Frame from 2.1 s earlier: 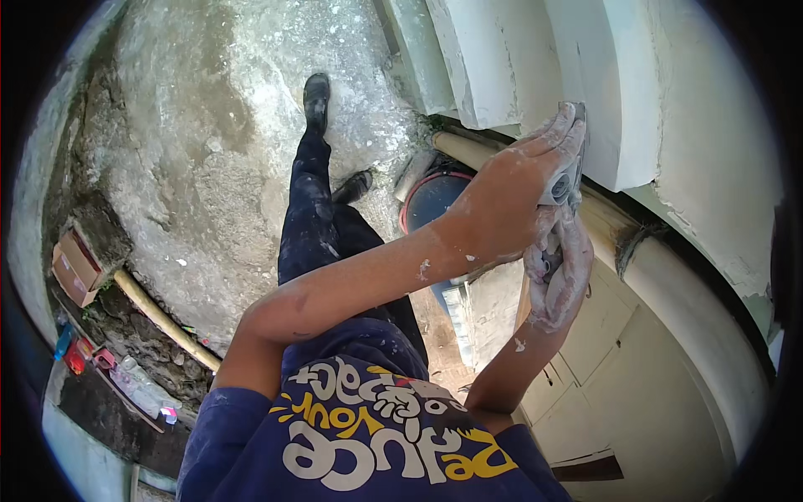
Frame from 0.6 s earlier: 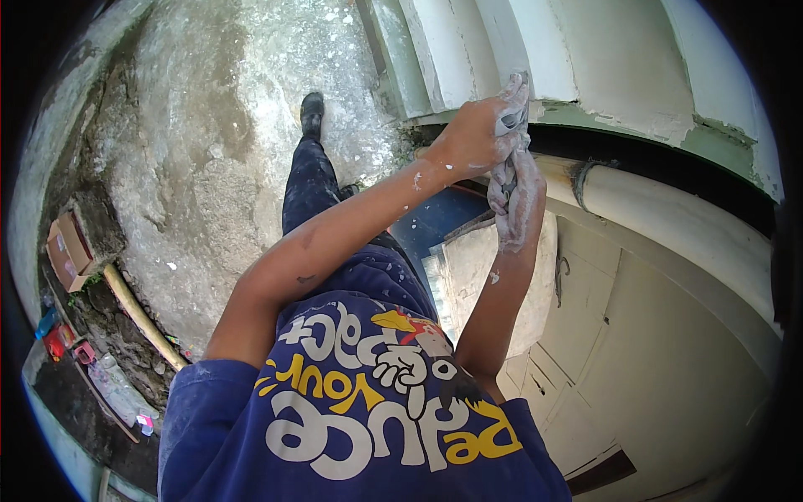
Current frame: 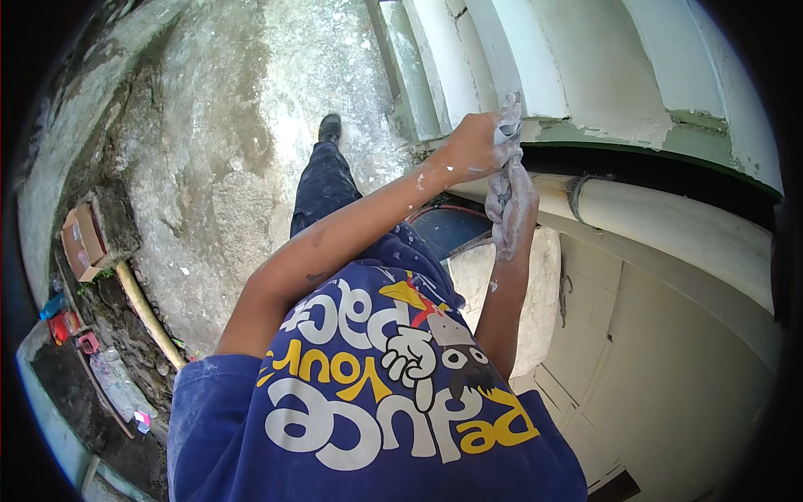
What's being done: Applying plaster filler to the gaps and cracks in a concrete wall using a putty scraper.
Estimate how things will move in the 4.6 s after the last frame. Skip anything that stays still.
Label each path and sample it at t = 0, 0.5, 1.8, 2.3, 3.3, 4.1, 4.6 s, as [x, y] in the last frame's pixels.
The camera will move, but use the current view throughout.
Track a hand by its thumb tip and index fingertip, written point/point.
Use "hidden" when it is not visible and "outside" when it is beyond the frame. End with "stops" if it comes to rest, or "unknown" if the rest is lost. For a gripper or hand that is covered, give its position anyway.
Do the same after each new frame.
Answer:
narrow metal putty scraper with dark handle: hidden hidden hidden hidden hidden [390, 60] [339, 45]
small flat smoothing float with gray tube handle: [509, 128] [509, 126] [506, 124] [503, 117] [468, 163] [341, 67] [392, 50]
left hand: [515, 148]/[514, 127] [516, 150]/[518, 127] [512, 137]/[522, 106] [507, 136]/[513, 110] [481, 156]/[483, 151] [370, 51]/[376, 82] [395, 30]/[394, 43]
right hand: [516, 161]/[502, 162] [515, 161]/[502, 163] [511, 159]/[495, 163] [509, 146]/[495, 150] [466, 186]/[463, 178] [294, 73]/[352, 61] [361, 28]/[437, 49]

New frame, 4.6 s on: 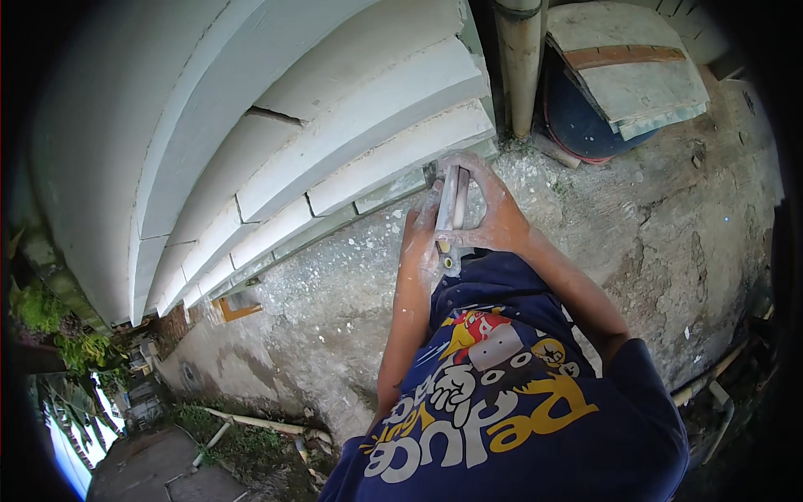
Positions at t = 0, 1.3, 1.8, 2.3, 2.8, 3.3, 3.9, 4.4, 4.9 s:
narrow metal putty scraper with dark handle: [445, 245] [460, 37] [464, 42] [466, 42] [470, 46] [465, 44] stops
small flat smoothing float with gray tube handle: [452, 201] [462, 94] [399, 128] [441, 111] [480, 97] [433, 119] [421, 125] [420, 128] [390, 138]
left hand: [426, 201]/[434, 198] [456, 56]/[475, 45] [443, 65]/[466, 57] [442, 68]/[463, 63] [453, 68]/[470, 63] [447, 64]/[462, 60] stops
right hand: [443, 233]/[449, 166] [437, 94]/[493, 84] [374, 125]/[429, 108] [419, 114]/[469, 99] [461, 105]/[499, 91] [427, 121]/[456, 107] [413, 121]/[435, 107] [418, 120]/[437, 111] [373, 132]/[411, 120]

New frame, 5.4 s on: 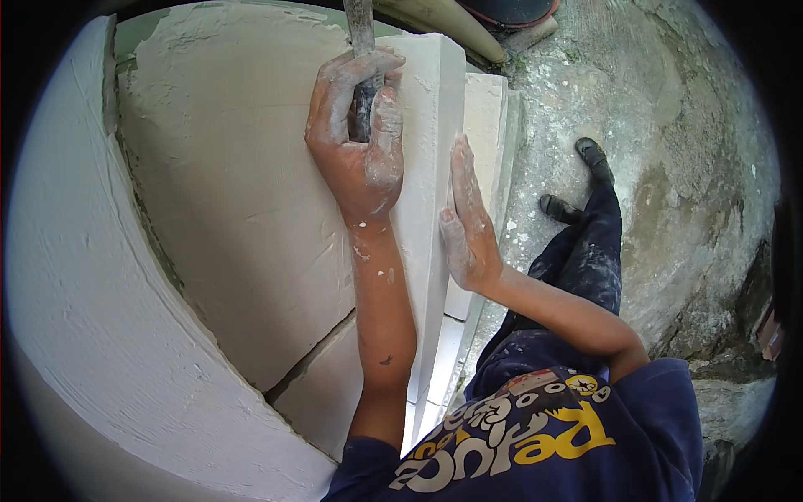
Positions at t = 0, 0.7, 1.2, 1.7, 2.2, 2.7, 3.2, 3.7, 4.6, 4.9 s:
narrow metal putty scraper with dark handle: [364, 50] [359, 52] [368, 48] [367, 50] [370, 50] [375, 49] [379, 51] [383, 53] stops
small flat smoothing float with gray tube handle: [455, 191] [451, 185] [455, 58] [452, 105] [462, 120] [466, 69] [469, 49] [469, 50] [472, 52] [487, 61]
left hand: [384, 89]/[389, 64] [381, 90]/[387, 65] [386, 87]/[392, 63] [390, 88]/[395, 67] [388, 85]/[396, 65] [393, 87]/[399, 66] [393, 89]/[404, 65] stops
right hand: [447, 209]/[458, 149] [429, 206]/[442, 136] [435, 87]/[444, 22] [440, 145]/[449, 75] [455, 176]/[466, 110] [469, 68]/[456, 21] [474, 48]/[437, 30] [467, 53]/[445, 34] [470, 60]/[456, 32] [480, 67]/[463, 41]

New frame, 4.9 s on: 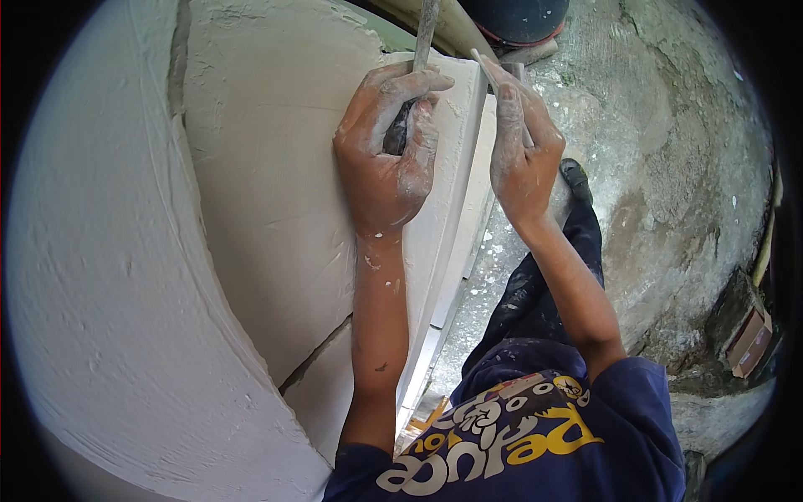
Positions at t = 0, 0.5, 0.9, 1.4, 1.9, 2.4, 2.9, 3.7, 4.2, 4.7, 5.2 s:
narrow metal putty scraper with dark handle: [416, 64] [414, 62] [416, 64] [418, 66] [399, 79] [391, 99] [392, 91] [400, 85] [398, 81] [406, 59] [406, 57]
small flat smoothing float with gray tube handle: [507, 90] [486, 60] [507, 73] [487, 62] [466, 60] [501, 79] [468, 63] [483, 71] [505, 116] [499, 86] [467, 233]
right hand: [500, 96]/[487, 67] [481, 67]/[470, 49] [497, 70]/[480, 66] [485, 66]/[471, 57] [476, 73]/[455, 67] [512, 103]/[488, 87] [486, 93]/[455, 74] [494, 98]/[476, 80] [490, 138]/[484, 105] [481, 89]/[480, 55] [454, 218]/[456, 192]

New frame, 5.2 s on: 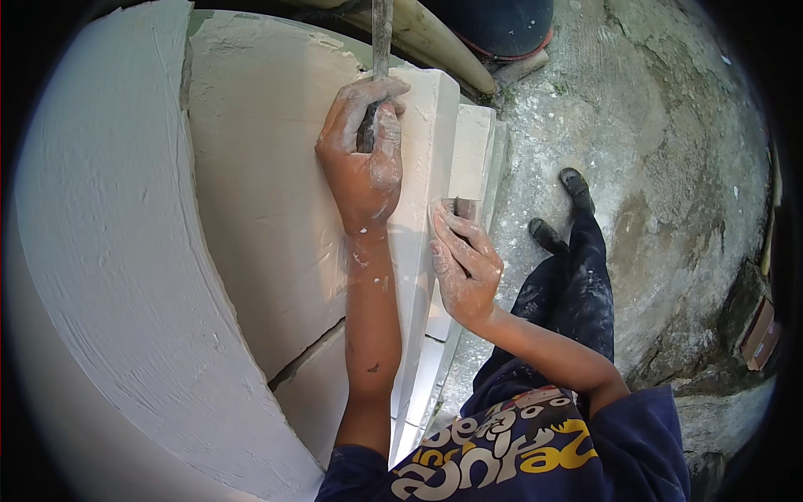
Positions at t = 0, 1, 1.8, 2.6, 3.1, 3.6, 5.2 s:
narrow metal putty scraper with dark handle: [380, 70] [383, 69] [387, 58] [374, 93] [367, 105] [367, 101] hidden
small flat smoothing float with gray tube handle: [452, 232] [464, 174] [483, 100] [480, 89] [473, 85] [475, 87] [469, 126]
left hand: [384, 105]/[395, 90] [388, 100]/[397, 87] [390, 88]/[400, 75] stops
right hand: [439, 218]/[439, 193] [454, 157]/[453, 134] [464, 108]/[466, 92] [447, 122]/[451, 98] [455, 97]/[452, 67] [460, 110]/[455, 74] [447, 162]/[454, 110]

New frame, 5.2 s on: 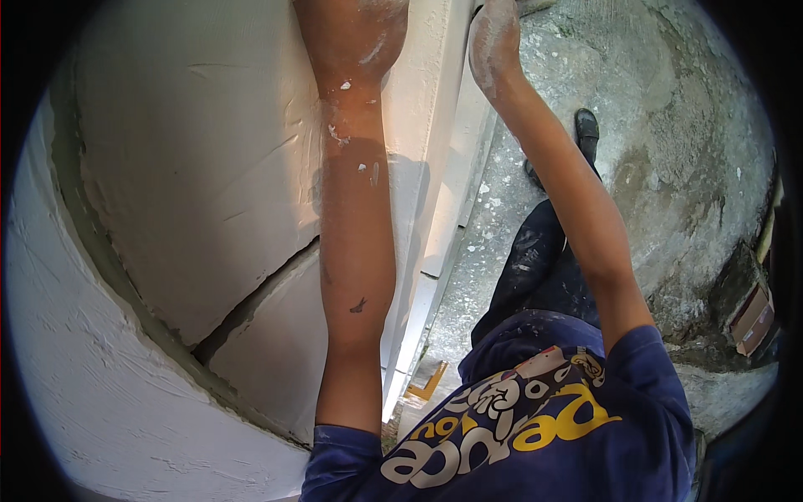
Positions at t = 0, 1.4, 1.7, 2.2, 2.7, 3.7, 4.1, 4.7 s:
narrow metal putty scraper with dark handle: hidden outside outside outside [317, 219] [320, 317] [330, 304] [330, 299]
small flat smoothing float with gray tube handle: [477, 19] [435, 216] [462, 47] [450, 105] [446, 107] [408, 277] [417, 257] [403, 307]
right hand: [450, 55]/[457, 3] [430, 230]/[445, 168] [463, 75]/[471, 35] [441, 149]/[452, 91] [435, 137]/[454, 82] [410, 288]/[418, 239] [411, 281]/[431, 226] [391, 318]/[416, 268]

